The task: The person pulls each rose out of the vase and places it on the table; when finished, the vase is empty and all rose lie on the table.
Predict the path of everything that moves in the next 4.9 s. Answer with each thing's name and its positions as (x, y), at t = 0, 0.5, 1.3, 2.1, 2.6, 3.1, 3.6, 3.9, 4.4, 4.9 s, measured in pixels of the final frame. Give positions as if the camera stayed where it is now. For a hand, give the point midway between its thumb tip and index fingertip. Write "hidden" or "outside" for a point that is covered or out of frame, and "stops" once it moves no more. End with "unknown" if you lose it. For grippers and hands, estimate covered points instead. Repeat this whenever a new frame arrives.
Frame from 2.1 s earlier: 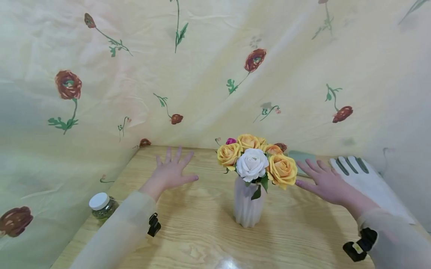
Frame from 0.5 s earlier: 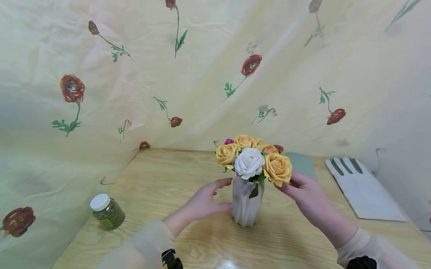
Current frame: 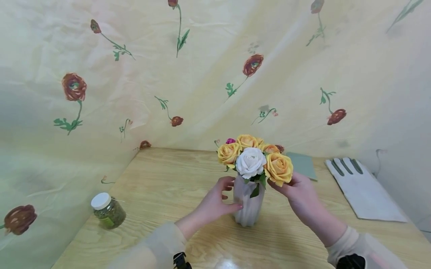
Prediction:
large yellow rose: (279, 169) (282, 162) (304, 137) (356, 104) (375, 118) (340, 143) (310, 164) (297, 174) (278, 188) (270, 195)
right hand: (276, 171) (279, 166) (300, 141) (351, 115) (370, 118) (345, 147) (317, 165) (306, 174) (287, 186) (278, 194)

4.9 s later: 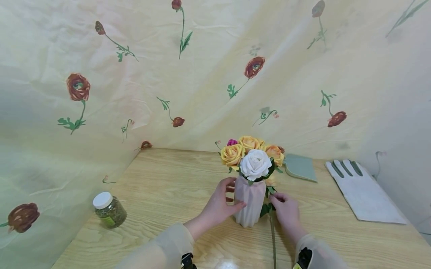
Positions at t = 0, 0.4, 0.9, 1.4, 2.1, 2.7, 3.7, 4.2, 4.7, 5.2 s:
large yellow rose: (270, 196) (268, 203) (268, 207) (267, 211) stops
peach-yellow rose: (275, 155) (275, 155) (275, 155) (275, 155) (275, 155) (275, 155) (273, 158) (271, 159) (270, 162) (269, 166)
right hand: (279, 195) (274, 197) (276, 200) (284, 183) (282, 173) (278, 168) (280, 167) (277, 166) (273, 167) (267, 169)

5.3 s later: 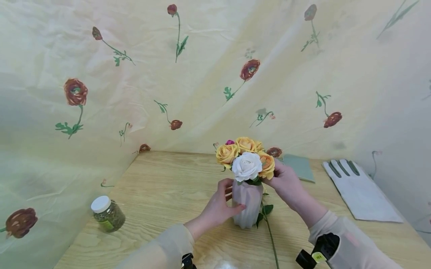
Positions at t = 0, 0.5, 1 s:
white rose: (246, 167) (266, 158) hidden
peach-yellow rose: (267, 166) (282, 151) hidden
right hand: (265, 168) (274, 162) unknown

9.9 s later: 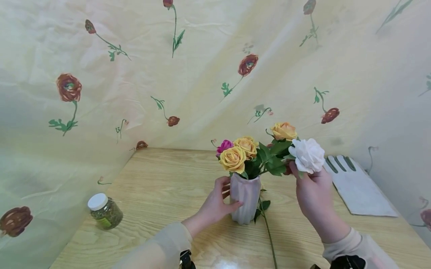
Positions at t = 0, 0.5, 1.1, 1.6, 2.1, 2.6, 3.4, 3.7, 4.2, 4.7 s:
white rose: (306, 155) (328, 156) (321, 150) (324, 147) (309, 152) (304, 157) (306, 156) (314, 154) (335, 153) (341, 153)
peach-yellow rose: (284, 132) (288, 126) (285, 126) (291, 127) (285, 132) (279, 134) (268, 127) (271, 128) (290, 126) (276, 138)
right hand: (299, 155) (312, 158) (305, 158) (304, 150) (282, 159) (277, 160) (274, 166) (276, 165) (288, 162) (293, 161)

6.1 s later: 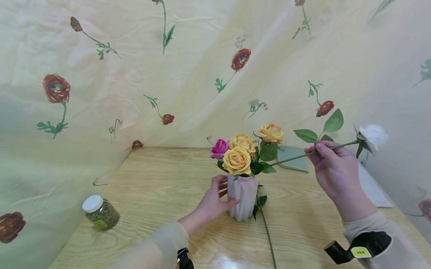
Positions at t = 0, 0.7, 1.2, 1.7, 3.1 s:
white rose: (370, 138) (342, 150) (328, 156) (290, 163) (278, 175)

